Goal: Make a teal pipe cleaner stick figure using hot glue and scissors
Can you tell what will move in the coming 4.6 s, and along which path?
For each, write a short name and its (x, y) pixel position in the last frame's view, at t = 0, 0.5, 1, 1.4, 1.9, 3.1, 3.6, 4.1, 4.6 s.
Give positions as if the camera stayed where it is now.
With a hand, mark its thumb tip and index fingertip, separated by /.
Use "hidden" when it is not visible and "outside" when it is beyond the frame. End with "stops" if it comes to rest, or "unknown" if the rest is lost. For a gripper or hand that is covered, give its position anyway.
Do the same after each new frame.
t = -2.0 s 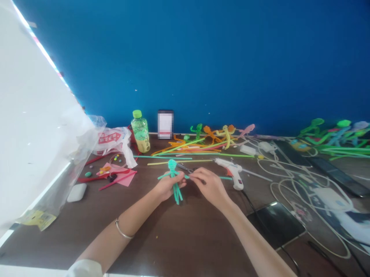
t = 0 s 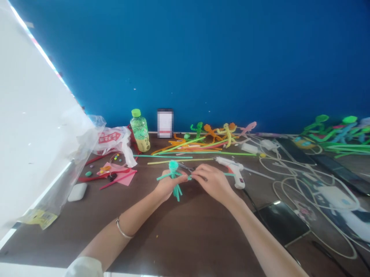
left hand: (188, 176)/(185, 175) (183, 171)/(181, 171) (178, 165)/(183, 167) (185, 172)/(185, 169) (187, 172)/(187, 175) (190, 176)/(188, 177) (193, 178)/(192, 181) (190, 177)/(189, 183) (194, 178)/(191, 183)
right hand: (194, 174)/(192, 176) (191, 179)/(187, 180) (196, 173)/(195, 175) (195, 175)/(195, 175) (195, 179)/(193, 178) (194, 180)/(192, 179) (199, 181)/(194, 182) (197, 184)/(194, 187) (200, 174)/(197, 178)

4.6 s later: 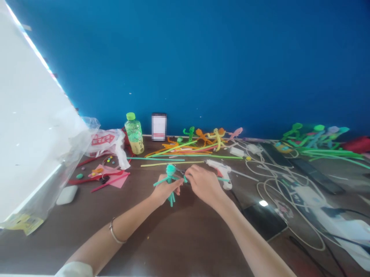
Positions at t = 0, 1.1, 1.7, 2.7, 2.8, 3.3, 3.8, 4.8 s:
left hand: (184, 179)/(182, 184) (177, 173)/(177, 178) (179, 173)/(175, 175) (181, 176)/(178, 176) (180, 176)/(177, 177) (180, 176)/(179, 178) (177, 176)/(174, 178) (176, 175)/(174, 178)
right hand: (190, 175)/(187, 179) (185, 182)/(180, 181) (185, 175)/(182, 177) (185, 174)/(183, 177) (183, 174)/(181, 177) (185, 174)/(184, 175) (183, 179)/(179, 180) (185, 178)/(181, 179)

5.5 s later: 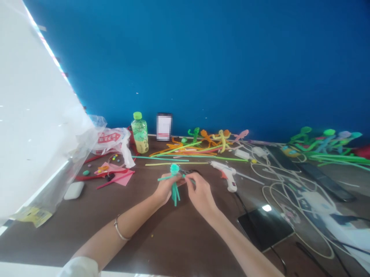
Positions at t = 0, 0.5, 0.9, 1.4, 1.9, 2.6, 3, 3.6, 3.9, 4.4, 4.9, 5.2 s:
left hand: (183, 176)/(183, 176) (180, 172)/(179, 176) (186, 179)/(184, 183) (180, 172)/(178, 178) (181, 175)/(181, 179) (186, 179)/(184, 186) (187, 178)/(185, 183) (182, 174)/(181, 179) (187, 180)/(184, 185) (181, 173)/(179, 176) (180, 172)/(183, 173) (185, 178)/(185, 180)
right hand: (189, 178)/(186, 179) (189, 183)/(181, 180) (194, 174)/(191, 177) (186, 180)/(181, 180) (191, 176)/(189, 178) (186, 177)/(184, 181) (189, 177)/(187, 178) (191, 180)/(188, 180) (192, 176)/(192, 179) (182, 179)/(175, 178) (186, 184)/(178, 178) (190, 177)/(189, 180)

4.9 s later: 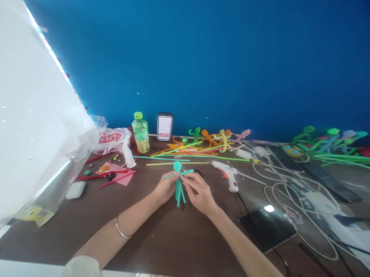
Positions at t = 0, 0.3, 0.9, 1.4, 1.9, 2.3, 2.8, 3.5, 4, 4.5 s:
left hand: (181, 172)/(184, 173) (186, 178)/(186, 180) (181, 172)/(182, 174) (183, 174)/(184, 178) (187, 177)/(186, 179) (183, 175)/(183, 178) (183, 175)/(183, 178) (185, 180)/(186, 181) (183, 176)/(189, 181) (186, 179)/(187, 179)
right hand: (187, 184)/(179, 178) (191, 177)/(190, 180) (186, 176)/(182, 179) (190, 181)/(186, 182) (194, 172)/(190, 177) (188, 180)/(182, 178) (189, 178)/(188, 179) (191, 183)/(190, 184) (198, 180)/(193, 178) (189, 181)/(189, 182)

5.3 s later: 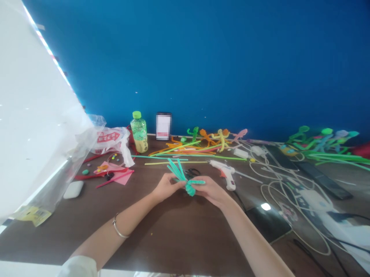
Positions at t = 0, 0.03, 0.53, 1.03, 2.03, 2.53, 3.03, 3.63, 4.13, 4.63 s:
teal pipe cleaner stick figure: (185, 180) (185, 180) (185, 183) (185, 171) (180, 172) (180, 173) (183, 183) (179, 186) (182, 183) (186, 185)
left hand: (186, 182)/(188, 182) (187, 183)/(188, 182) (182, 182)/(186, 180) (184, 180)/(167, 160) (180, 174)/(181, 171) (181, 174)/(181, 173) (183, 176)/(185, 176) (183, 178)/(183, 180) (182, 174)/(183, 176) (186, 181)/(187, 177)
right hand: (191, 184)/(190, 184) (191, 184)/(190, 185) (188, 183)/(187, 185) (191, 172)/(191, 170) (181, 173)/(180, 173) (183, 174)/(182, 172) (185, 175)/(186, 177) (186, 177)/(183, 178) (195, 174)/(193, 170) (188, 178)/(187, 181)

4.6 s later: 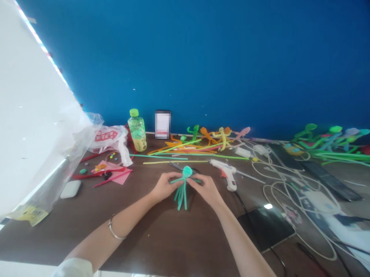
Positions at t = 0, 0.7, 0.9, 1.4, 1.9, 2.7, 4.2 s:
teal pipe cleaner stick figure: (184, 185) (183, 182) (186, 183) (186, 179) (182, 184) (157, 153) (166, 156)
long teal pipe cleaner: (170, 156) (170, 156) (170, 156) (170, 156) (170, 156) (174, 155) (207, 194)
left hand: (185, 182)/(186, 177) (182, 176)/(182, 177) (181, 177)/(183, 179) (181, 177)/(182, 182) (174, 176)/(181, 177) (157, 160)/(154, 153) (165, 163)/(163, 160)
right hand: (187, 179)/(186, 181) (192, 175)/(189, 176) (196, 172)/(193, 172) (187, 178)/(185, 176) (189, 182)/(186, 185) (170, 159)/(170, 158) (177, 171)/(176, 176)

